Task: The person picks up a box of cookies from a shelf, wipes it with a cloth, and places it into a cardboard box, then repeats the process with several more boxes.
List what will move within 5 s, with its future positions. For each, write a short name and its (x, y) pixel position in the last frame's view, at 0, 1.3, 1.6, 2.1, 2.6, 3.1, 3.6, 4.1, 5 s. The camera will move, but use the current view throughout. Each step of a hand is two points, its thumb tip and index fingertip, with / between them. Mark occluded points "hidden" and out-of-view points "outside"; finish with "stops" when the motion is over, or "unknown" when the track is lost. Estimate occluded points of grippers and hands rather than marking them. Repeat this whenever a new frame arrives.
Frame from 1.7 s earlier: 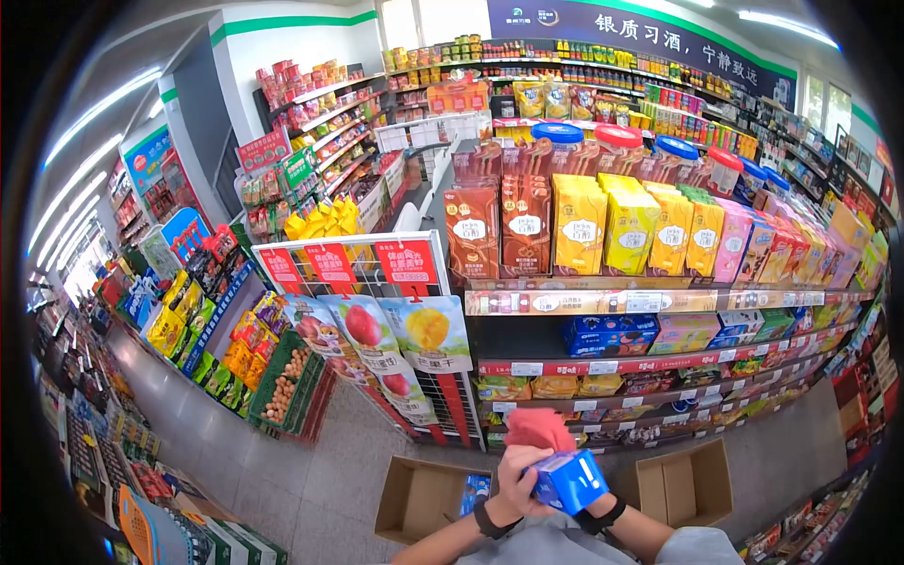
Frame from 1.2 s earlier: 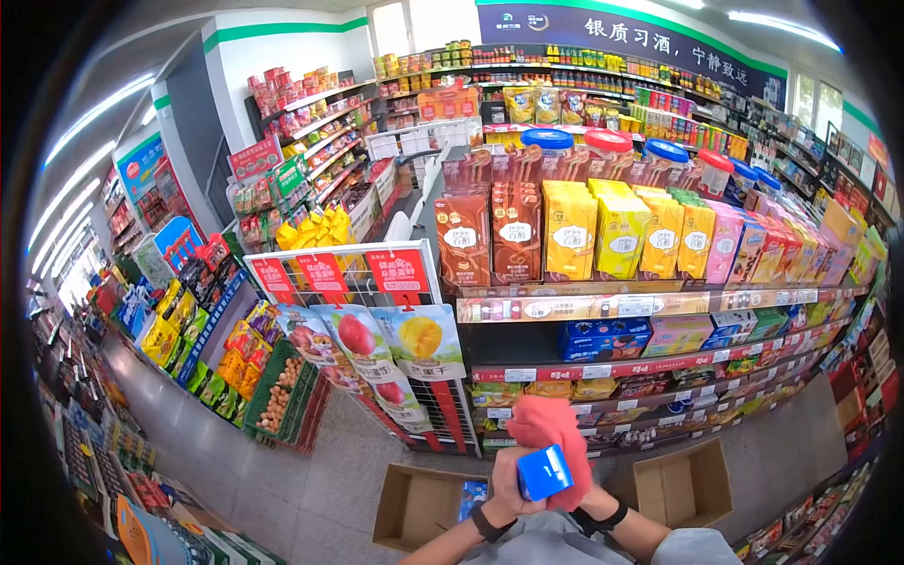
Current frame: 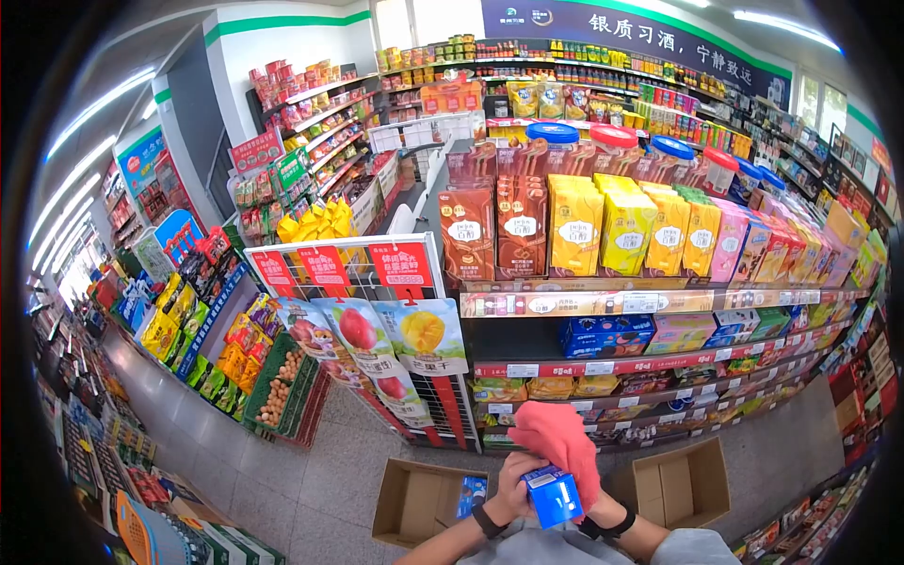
blue Oreo cookie box: (552, 496) (571, 517) (559, 511) (564, 520) (563, 513) (537, 506) (541, 508) (584, 517) (583, 521)
left hand: (543, 491)/(537, 463) (549, 515)/(559, 479) (543, 501)/(556, 471) (548, 508)/(562, 478) (568, 501)/(556, 476) (552, 492)/(552, 468) (542, 476)/(549, 466) (557, 528)/(569, 486) (558, 530)/(569, 487)

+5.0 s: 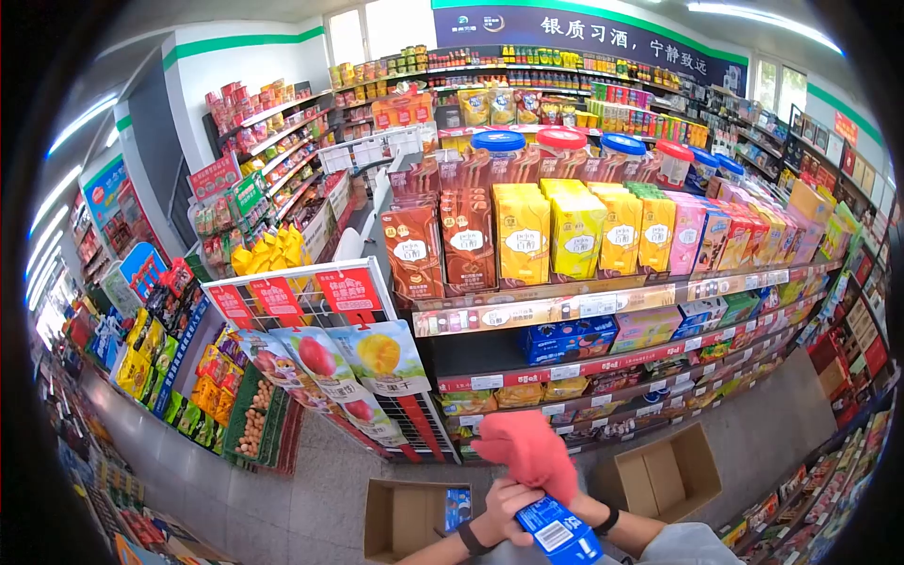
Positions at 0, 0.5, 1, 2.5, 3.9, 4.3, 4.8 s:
red cloth: (528, 449) (515, 443) (515, 440) (531, 491) (594, 449) (641, 455) (646, 436)
blue Oreo cookie box: (557, 531) (543, 520) (559, 507) (433, 510) (475, 494) stops
left hand: (536, 539)/(541, 497) (540, 511)/(528, 486) (551, 521)/(541, 496) (443, 519)/(428, 514) (505, 382)/(507, 361) (484, 322)/(480, 309) (480, 315)/(476, 306)
right hand: (527, 464)/(508, 446) (516, 467)/(499, 450) (523, 468)/(507, 450) (530, 496)/(525, 494) (600, 436)/(590, 442) (652, 437)/(636, 442) (661, 414)/(643, 420)

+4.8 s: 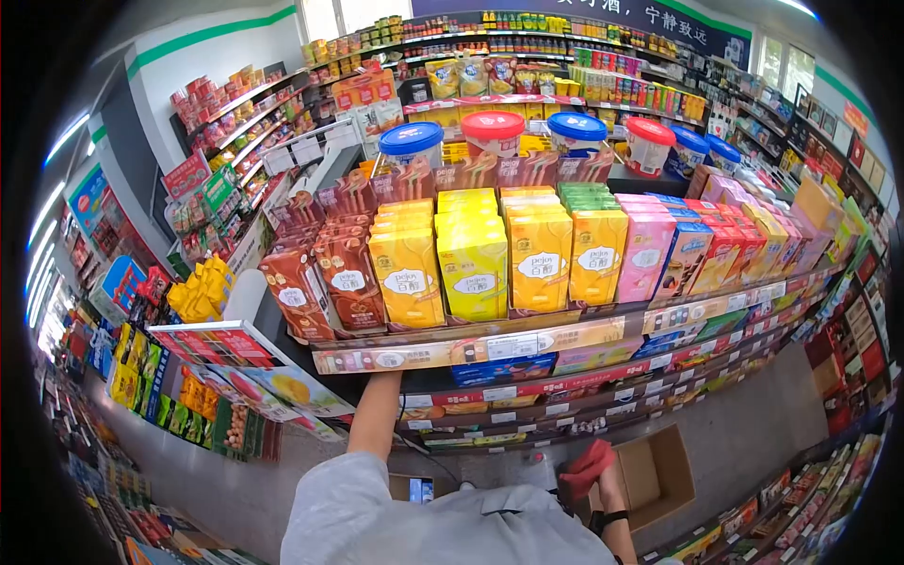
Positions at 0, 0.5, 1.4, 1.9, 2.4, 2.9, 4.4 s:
red cloth: (586, 469) (574, 466) (537, 447) (520, 463) (545, 487) (657, 435) (485, 452)
blue Oreo cookie box: hidden hidden (460, 442) (492, 470) (456, 468) (381, 465) (454, 492)
left hand: (414, 326)/(411, 316) (408, 332)/(406, 323) (455, 456)/(446, 437) (495, 481)/(460, 455) (458, 484)/(438, 450) (394, 484)/(357, 457) (444, 509)/(422, 459)
right hand: (606, 448)/(587, 450) (592, 447)/(572, 451) (531, 450)/(518, 433) (498, 481)/(491, 445) (553, 496)/(546, 480) (654, 455)/(657, 420) (456, 493)/(471, 439)

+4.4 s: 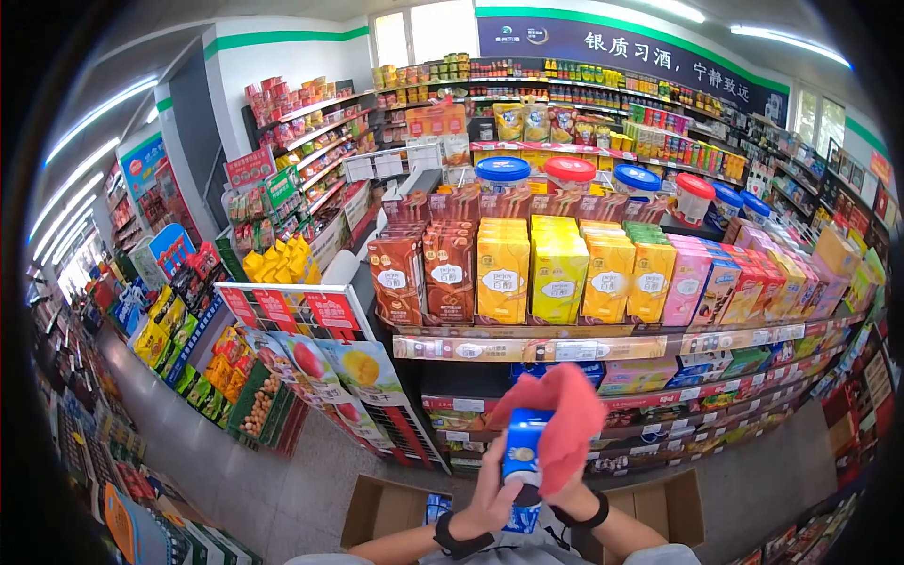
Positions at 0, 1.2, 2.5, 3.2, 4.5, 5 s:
red cloth: (564, 417) (536, 448) (505, 453) (519, 441) (493, 430) (464, 431)
blue Oreo cookie box: (525, 459) (504, 437) (465, 424) (487, 429) (439, 456) (380, 475)
left hand: (515, 475)/(499, 429) (502, 462)/(480, 415) (481, 449)/(458, 415) (474, 450)/(472, 413) (457, 469)/(437, 436) (423, 487)/(410, 457)
right hand: (534, 453)/(552, 406) (505, 467)/(519, 420) (483, 463)/(495, 424) (501, 443)/(510, 403) (480, 436)/(482, 409) (462, 443)/(465, 429)

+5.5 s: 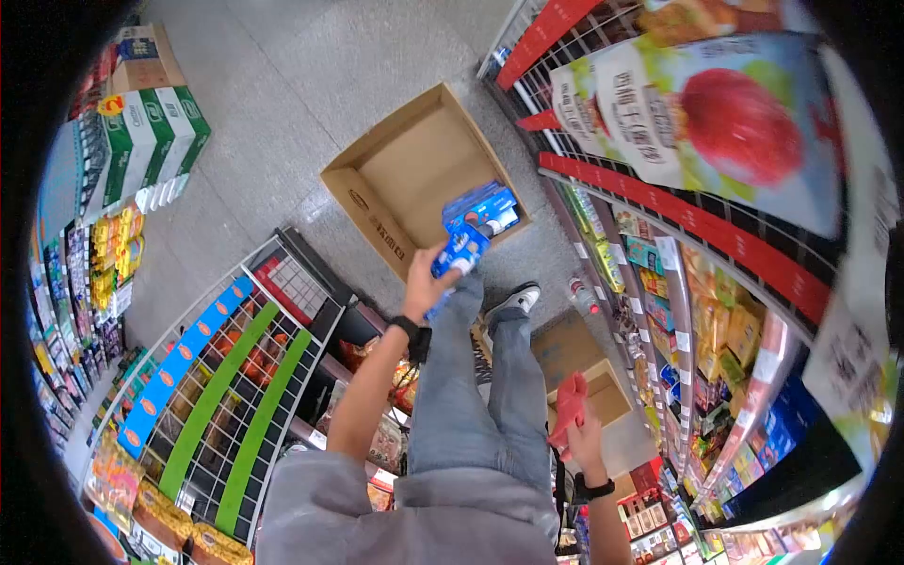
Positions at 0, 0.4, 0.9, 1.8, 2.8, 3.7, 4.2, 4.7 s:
red cloth: (569, 410) (557, 382) (549, 341) (625, 456) (598, 482) outside (625, 517) outside
blue Oreo cookie box: (455, 263) (440, 185) (468, 188) (496, 246) stops
left hand: (458, 274)/(445, 245) (440, 183)/(438, 170) (463, 183)/(465, 167) (719, 439)/(728, 434) (835, 318)/(844, 307) outside outside outside
right hand: (569, 418)/(574, 398) (557, 386)/(557, 371) (546, 341)/(549, 332) (625, 454)/(630, 445) (601, 482)/(606, 471) outside (624, 522)/(635, 512) outside

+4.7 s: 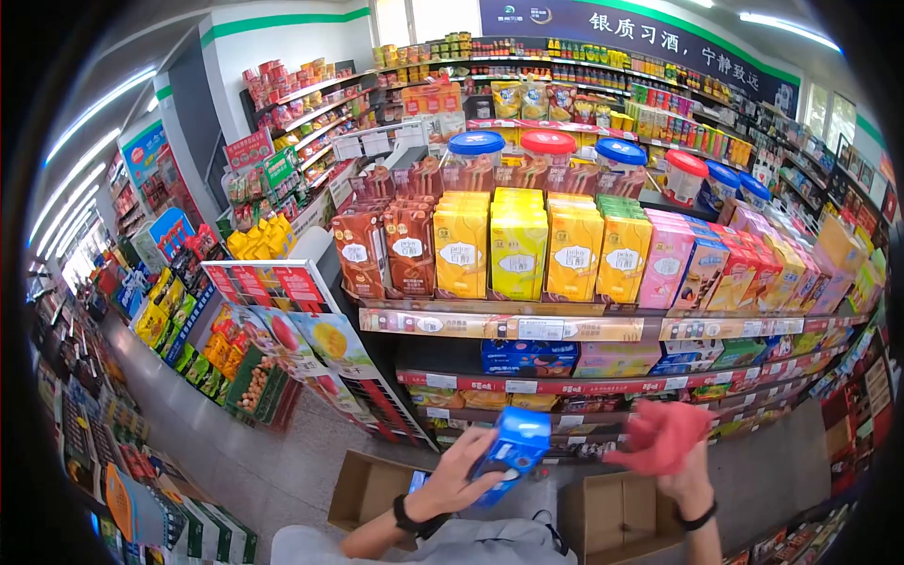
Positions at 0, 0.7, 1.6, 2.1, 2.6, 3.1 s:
red cloth: (661, 436) (531, 464) (506, 481) (465, 469) (425, 472) (425, 455)
blue Oreo cookie box: (511, 452) (480, 422) (455, 437) (423, 439) (404, 423) (394, 415)
left hand: (501, 477)/(494, 429) (484, 467)/(446, 411) (421, 467)/(439, 408) (413, 474)/(403, 417) (391, 468)/(398, 418) (376, 450)/(379, 407)
right hand: (645, 460)/(654, 420) (485, 498)/(502, 420) (486, 507)/(482, 458) (447, 492)/(440, 468) (392, 487)/(418, 440) (404, 475)/(414, 435)

